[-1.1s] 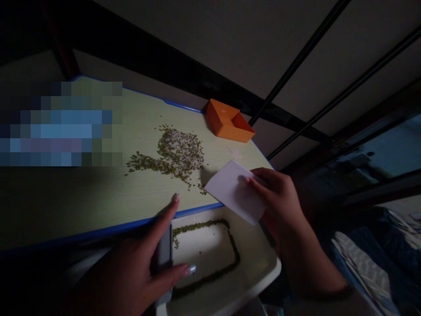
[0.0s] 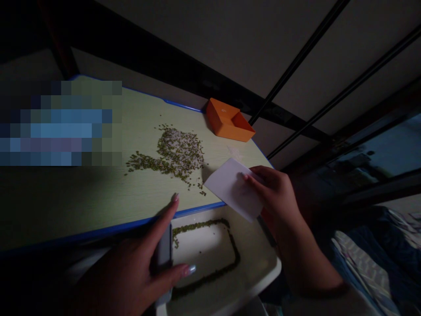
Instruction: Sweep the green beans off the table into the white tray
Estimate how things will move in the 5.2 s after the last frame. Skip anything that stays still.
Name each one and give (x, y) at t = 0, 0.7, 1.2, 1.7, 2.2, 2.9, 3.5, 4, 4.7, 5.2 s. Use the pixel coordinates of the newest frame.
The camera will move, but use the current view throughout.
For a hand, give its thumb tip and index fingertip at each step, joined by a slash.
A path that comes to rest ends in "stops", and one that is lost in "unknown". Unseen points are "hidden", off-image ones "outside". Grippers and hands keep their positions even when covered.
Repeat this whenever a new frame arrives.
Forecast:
white paper card: (234, 188) (233, 185) (235, 187) (237, 188) (232, 185) (231, 189) (231, 185) (235, 186) (230, 186) (222, 177)
right hand: (242, 176)/(242, 179) (238, 174)/(240, 177) (241, 177)/(243, 180) (243, 176)/(244, 180) (238, 173)/(240, 177) (237, 177)/(239, 181) (236, 172)/(237, 177) (241, 174)/(243, 178) (236, 175)/(237, 178) (227, 166)/(228, 168)

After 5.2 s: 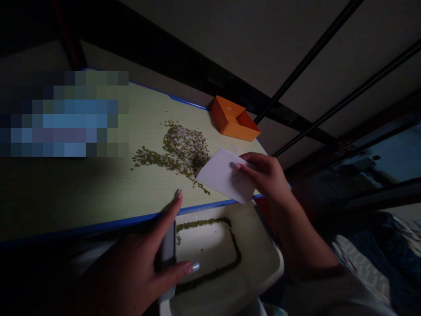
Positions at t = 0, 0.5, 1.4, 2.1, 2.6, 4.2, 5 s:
white paper card: (227, 176) (222, 172) (226, 176) (226, 183) (234, 184) (210, 215) (216, 203)
right hand: (232, 165)/(233, 167) (225, 163)/(228, 164) (228, 167)/(230, 167) (230, 173)/(230, 172) (241, 173)/(241, 173) (234, 229)/(222, 225) (241, 215)/(233, 210)

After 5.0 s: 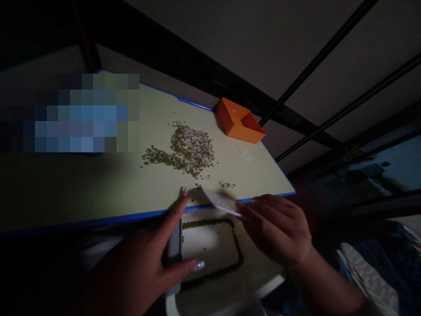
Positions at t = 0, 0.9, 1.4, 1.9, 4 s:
white paper card: (222, 202) (224, 190) (223, 203) (235, 198) (242, 197)
right hand: (246, 215)/(238, 210) (239, 198)/(233, 196) (239, 209)/(234, 209) (251, 205)/(243, 200) (259, 198)/(255, 202)

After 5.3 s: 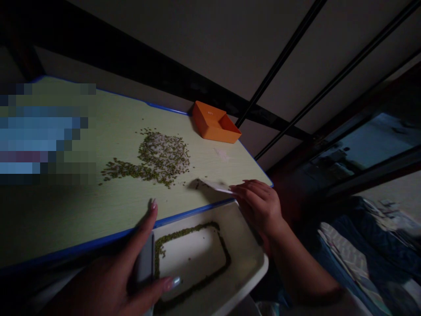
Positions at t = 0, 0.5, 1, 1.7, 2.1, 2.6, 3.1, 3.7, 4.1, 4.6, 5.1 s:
white paper card: (218, 187) (242, 187) (243, 191) (243, 194) (240, 199) (238, 196) (238, 199) (230, 195) (226, 196) (222, 193) (218, 195)
left hand: (155, 261)/(146, 211) (175, 250)/(157, 196) (157, 261)/(146, 212) (157, 261)/(146, 211) (161, 263)/(149, 210) (159, 261)/(148, 207) (161, 266)/(148, 210) (164, 263)/(148, 209) (160, 263)/(148, 210) (160, 262)/(150, 207) (160, 268)/(147, 214)
right hand: (234, 195)/(230, 194) (259, 190)/(254, 188) (246, 179)/(246, 179) (246, 183)/(245, 182) (243, 188)/(244, 187) (240, 184)/(241, 185) (241, 186)/(241, 186) (233, 184)/(233, 183) (228, 184)/(229, 184) (225, 181)/(225, 182) (220, 183)/(221, 183)

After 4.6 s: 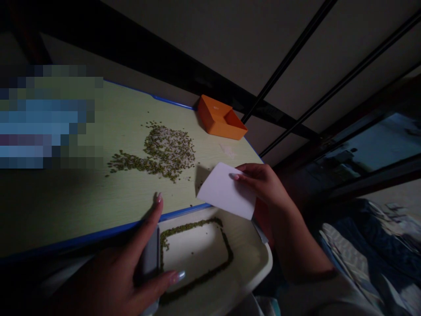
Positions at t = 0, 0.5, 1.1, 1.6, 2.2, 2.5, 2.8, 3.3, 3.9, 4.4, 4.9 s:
white paper card: (227, 190) (223, 191) (245, 188) (240, 190) (241, 191) (240, 194) (240, 192) (239, 191) (239, 192) (239, 193) (239, 196)
right hand: (231, 177)/(230, 178) (226, 179)/(226, 179) (248, 176)/(251, 179) (242, 178)/(245, 179) (244, 179)/(245, 180) (243, 180)/(245, 183) (243, 181)/(245, 181) (241, 180)/(244, 179) (242, 180)/(244, 182) stops

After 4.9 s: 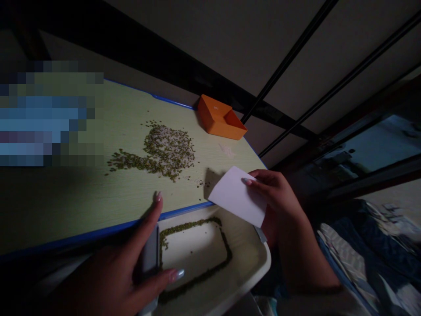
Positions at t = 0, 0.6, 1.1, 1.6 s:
white paper card: (238, 196) (228, 196) (238, 211) (258, 196)
right hand: (242, 181)/(243, 183) (230, 183)/(230, 182) (250, 196)/(246, 198) (272, 195)/(267, 199)

